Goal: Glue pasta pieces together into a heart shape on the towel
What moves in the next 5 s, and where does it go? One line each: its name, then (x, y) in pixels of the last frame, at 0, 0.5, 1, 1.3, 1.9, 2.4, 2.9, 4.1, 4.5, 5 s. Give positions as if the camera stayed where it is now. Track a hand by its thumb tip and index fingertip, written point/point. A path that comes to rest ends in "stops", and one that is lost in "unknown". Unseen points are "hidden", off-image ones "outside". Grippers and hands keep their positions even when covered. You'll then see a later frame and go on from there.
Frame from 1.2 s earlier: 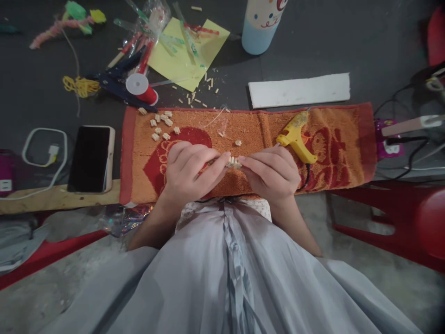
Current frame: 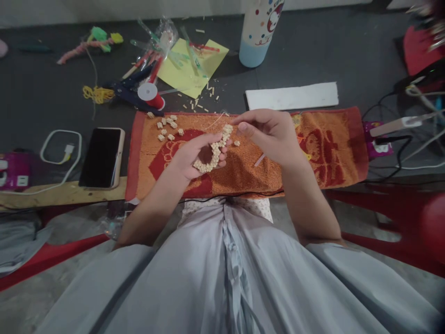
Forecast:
curved chain of glued pasta pieces: (216, 153) (217, 155) (229, 141) (225, 148) (231, 151) (231, 151) (227, 148) (211, 151) stops
left hand: (228, 134)/(224, 147) (225, 139)/(223, 151) (233, 144)/(227, 149) (229, 149)/(227, 146) (228, 156)/(228, 152) (227, 155)/(225, 153) (222, 152)/(221, 152) (199, 163)/(198, 152) stops
right hand: (238, 125)/(232, 125) (238, 127)/(230, 129) (236, 138)/(234, 137) (236, 149)/(236, 142) (237, 153)/(236, 149) (236, 154)/(234, 151) (233, 149)/(229, 146) stops

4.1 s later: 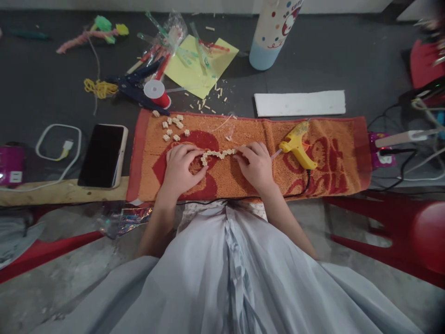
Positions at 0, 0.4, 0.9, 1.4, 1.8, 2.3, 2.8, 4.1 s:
right hand: (237, 154)/(233, 150) (237, 152)/(233, 151) (237, 152)/(234, 151) (237, 152)/(234, 150) (237, 153)/(234, 151) (237, 153)/(234, 150) (237, 153)/(233, 152) (246, 161)/(241, 162)

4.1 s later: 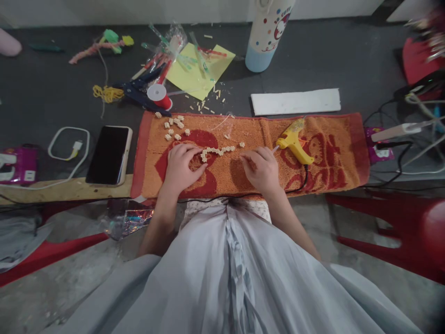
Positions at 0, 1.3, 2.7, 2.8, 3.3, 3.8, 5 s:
curved chain of glued pasta pieces: (216, 151) (216, 151) (216, 151) (216, 151) (216, 151) (227, 149) (228, 150)
left hand: (205, 163)/(203, 152) (204, 163)/(202, 153) (204, 163)/(203, 153) (204, 163)/(203, 153) (215, 160)/(215, 146) (226, 152)/(227, 149) (228, 151)/(227, 149)
right hand: (243, 157)/(239, 158) (236, 161)/(232, 154) (234, 161)/(229, 155) (235, 161)/(230, 155) (238, 152)/(235, 147) (236, 149)/(232, 149) (234, 149)/(232, 152)

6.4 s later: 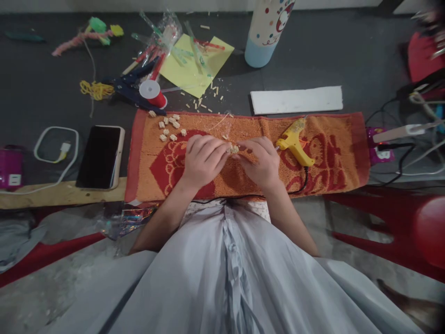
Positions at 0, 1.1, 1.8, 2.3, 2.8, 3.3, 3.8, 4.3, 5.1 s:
curved chain of glued pasta pieces: (232, 148) (239, 163) (231, 153) (225, 165) (228, 171) (232, 156) (237, 159) stops
left hand: (227, 155)/(230, 146) (228, 168)/(230, 158) (234, 154)/(232, 149) (229, 142)/(233, 151) (233, 148)/(232, 156) (231, 159)/(232, 152) (231, 165)/(235, 156) stops
right hand: (236, 154)/(234, 146) (242, 171)/(239, 163) (243, 152)/(239, 147) (246, 148)/(238, 138) (243, 151)/(233, 143) (241, 160)/(238, 151) (242, 163)/(240, 158) (242, 161)/(239, 158) (241, 164)/(239, 154)

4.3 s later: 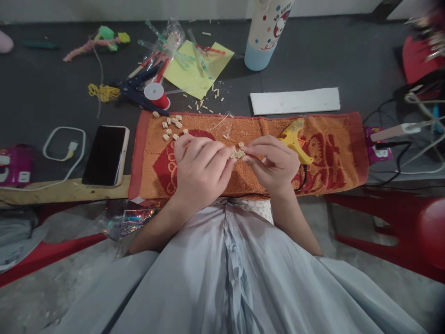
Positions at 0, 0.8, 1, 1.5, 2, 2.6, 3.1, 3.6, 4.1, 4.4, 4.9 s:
curved chain of glued pasta pieces: (236, 154) (236, 153) (239, 155) (239, 156) (228, 149) (228, 149) (224, 150) (214, 152) (215, 151) (214, 152) (222, 152)
left hand: (232, 161)/(236, 153) (230, 160)/(236, 150) (230, 163)/(239, 152) (230, 160)/(234, 152) (227, 151)/(228, 149) (227, 150)/(226, 150) (225, 153)/(224, 143) (201, 164)/(198, 151) (202, 163)/(199, 159) (202, 164)/(198, 159) (222, 156)/(221, 148)
right hand: (241, 156)/(239, 154) (240, 159)/(239, 150) (243, 162)/(241, 153) (243, 160)/(240, 156) (235, 150)/(231, 150) stops

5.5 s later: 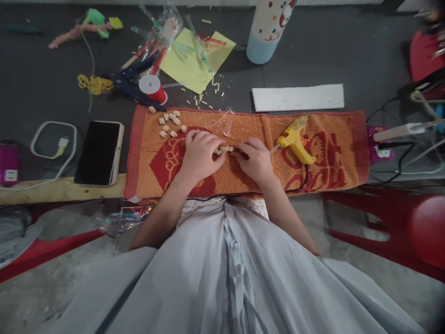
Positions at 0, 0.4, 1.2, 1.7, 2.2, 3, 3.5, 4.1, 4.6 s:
curved chain of glued pasta pieces: (224, 149) (214, 150) stops
left hand: (222, 150)/(224, 146) (189, 158)/(198, 150) (197, 168)/(206, 162) (203, 169)/(208, 159) (206, 170)/(211, 156) (201, 167)/(198, 147) (200, 164)/(199, 155) (201, 163)/(199, 154) (202, 161)/(200, 152)
right hand: (235, 151)/(232, 149) (237, 160)/(230, 157) (235, 162)/(228, 156) (235, 162)/(228, 156) (235, 162)/(228, 156) (239, 160)/(234, 154) (236, 158)/(236, 147) (234, 156)/(234, 147) (236, 152)/(235, 149)

